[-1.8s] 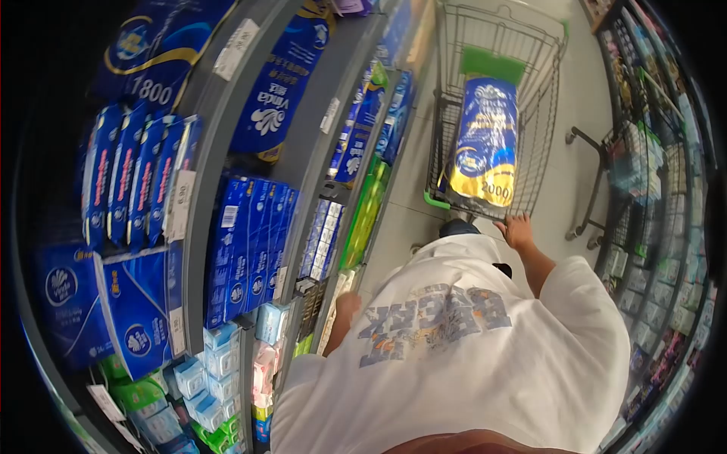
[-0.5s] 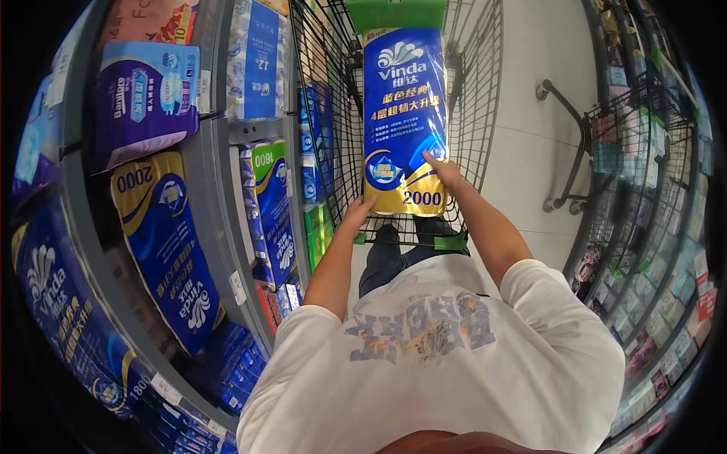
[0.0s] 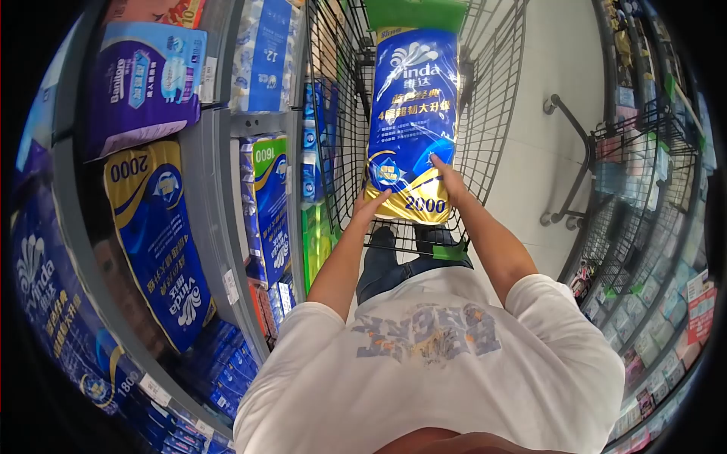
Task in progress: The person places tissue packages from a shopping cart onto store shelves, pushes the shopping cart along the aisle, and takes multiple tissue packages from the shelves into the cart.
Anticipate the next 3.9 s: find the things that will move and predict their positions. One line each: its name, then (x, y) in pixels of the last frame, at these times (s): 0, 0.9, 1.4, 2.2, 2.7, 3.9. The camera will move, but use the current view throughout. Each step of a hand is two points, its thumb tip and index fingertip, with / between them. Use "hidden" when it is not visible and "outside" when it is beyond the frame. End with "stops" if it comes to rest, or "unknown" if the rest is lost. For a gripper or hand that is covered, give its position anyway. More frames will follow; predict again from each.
blue and gold Vinda 2000 tissue package: (412, 125) (368, 196) (116, 419) (118, 414) (107, 406) (76, 319)
left hand: (390, 194)/(377, 187) (287, 287)/(245, 230) unknown
right hand: (433, 158)/(427, 167) (424, 234)/(394, 228) unknown

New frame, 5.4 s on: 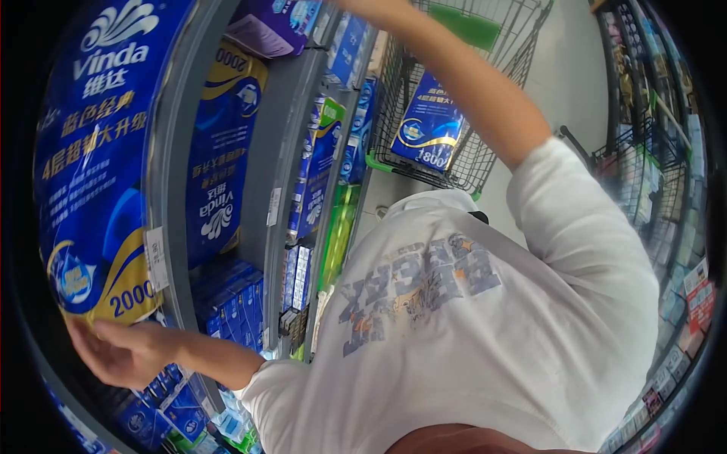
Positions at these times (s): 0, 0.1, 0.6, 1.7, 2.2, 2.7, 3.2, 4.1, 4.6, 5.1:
blue Vinda 1800 tissue package: (434, 117) (434, 117) (445, 99) (468, 95) (472, 55) (404, 23) (326, 158) (248, 173) (249, 177) (251, 172)
left hand: (90, 315)/(77, 317) (123, 254)/(109, 248) (415, 135)/(409, 125) (450, 109)/(440, 104) (490, 43)/(482, 2) (306, 232)/(206, 179) (296, 311)/(242, 303) (254, 294)/(215, 295) (227, 265)/(200, 273) (227, 265)/(200, 282)
right hand: outside (395, 19)/(391, 15) (451, 140)/(459, 148) (479, 111)/(477, 122) (503, 84)/(464, 72) (610, 15)/outside (411, 62)/(369, 62) (266, 75)/(244, 92) (233, 63)/(246, 53) (246, 88)/(250, 53)

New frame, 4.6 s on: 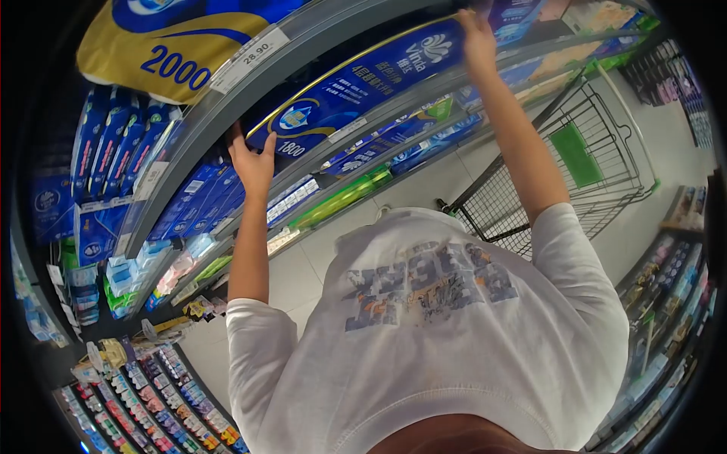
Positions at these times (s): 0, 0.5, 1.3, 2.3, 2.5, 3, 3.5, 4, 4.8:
wire shopping cart with green trim: (557, 176) (557, 176) (563, 190) (540, 198) (539, 200) (537, 191) (537, 191) (547, 186) (546, 184)
blue Vinda 1800 tissue package: (358, 91) (362, 89) (367, 73) stops
left hand: (275, 136)/(243, 119) (279, 136)/(239, 126) (341, 244)/(343, 249) (373, 351)/(375, 350) (391, 396)/(393, 397) (398, 343)/(398, 343) (594, 254)/(593, 242) (632, 201)/(629, 191) (635, 138)/(633, 141)
right hand: (466, 13)/(470, 16) (447, 36)/(473, 20) (551, 261)/(556, 259) (543, 269)/(543, 271) (538, 271)/(536, 273) (528, 297)/(523, 296) (591, 303)/(588, 304) (603, 288)/(600, 290) (652, 235)/(648, 237)

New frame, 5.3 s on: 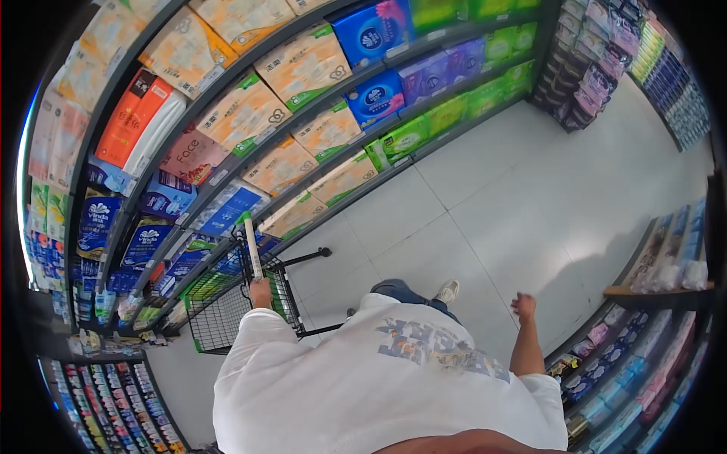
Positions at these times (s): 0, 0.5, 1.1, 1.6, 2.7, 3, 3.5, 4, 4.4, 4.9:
wire shopping cart with green trim: (241, 297) (261, 295) (291, 247) (333, 208) (451, 151) (461, 140) (458, 117) (473, 100) (486, 91) (500, 79)
bright green 10-pack of tissues: (437, 11) (437, 11) (437, 11) (437, 11) (437, 11) (437, 11) (437, 11) (437, 11) (484, 15) (482, 17)
left hand: (266, 278)/(263, 283) (299, 272)/(297, 280) (337, 207)/(328, 220) (387, 150)/(386, 158) (522, 147)/(519, 156) (533, 141)/(531, 147) (521, 112)/(523, 115) (527, 94)/(525, 98) (536, 89)/(538, 94) (546, 79)/(547, 85)
right hand: (517, 294)/(516, 296) (519, 280)/(517, 285) (582, 217)/(580, 222) (577, 166)/(575, 171) (595, 137)/(594, 142) (577, 103)/(577, 108) (547, 63)/(547, 66) (522, 1)/outside outside outside

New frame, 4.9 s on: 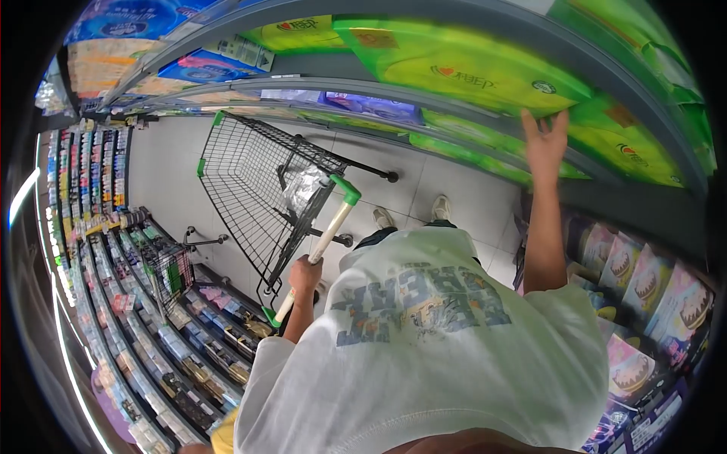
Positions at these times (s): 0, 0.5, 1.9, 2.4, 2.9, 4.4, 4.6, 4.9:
wire shopping cart with green trim: (270, 202) (280, 204) (280, 204) (280, 204) (280, 204) (254, 198) stops
bright green 10-pack of tissues: (460, 70) (462, 63) (453, 115) (318, 163) (260, 190) (297, 180) stops
left hand: (320, 259)/(312, 263) (324, 144)/(315, 124) (324, 134)/(321, 117) (222, 235)/(222, 228) (228, 250)/(221, 243) (288, 233)/(291, 229) (283, 243)/(287, 239) (289, 244)/(293, 242)
right hand: (525, 111)/(555, 95) (528, 107)/(553, 93) (541, 164)/(558, 146) (350, 178)/(360, 136) (254, 190)/(254, 174) (284, 202)/(283, 194) (314, 199)/(313, 194) (323, 201)/(327, 199)

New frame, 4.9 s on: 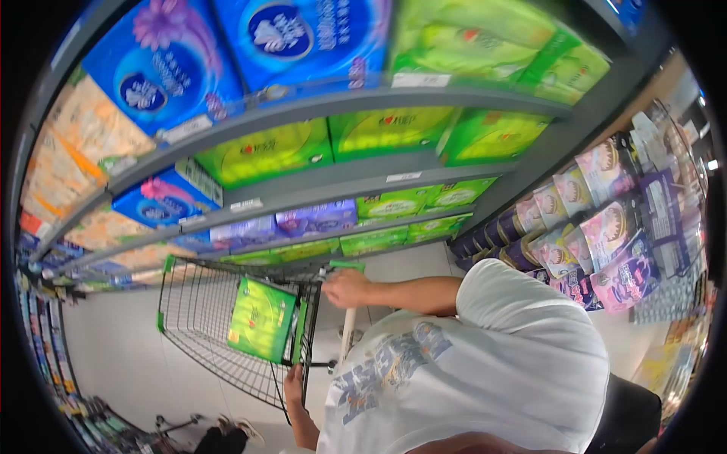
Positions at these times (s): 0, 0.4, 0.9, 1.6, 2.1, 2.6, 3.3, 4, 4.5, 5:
wire shopping cart with green trim: (248, 323) (252, 328) (261, 329) (286, 315) stops
light green 6-pack of tissues: (471, 36) (471, 36) (471, 36) (471, 24) (476, 20) (484, 70) (227, 340) (242, 345) (249, 343) (258, 337)
left hand: (298, 367)/(298, 366) (304, 368)/(304, 368) (293, 335)/(289, 337) (453, 29)/outside (446, 22)/outside (388, 160)/(349, 115) (211, 372)/(206, 363) (225, 331)/(226, 338) (238, 340)/(228, 337) (271, 278)/(263, 258)
right hand: (330, 292)/(331, 290) (332, 294)/(335, 292) (345, 292)/(341, 286) (537, 70)/(551, 58) (530, 63)/(547, 51) (544, 119)/(551, 101) (242, 310)/(235, 290) (263, 348)/(273, 347) (270, 360)/(274, 355) (302, 283)/(301, 280)

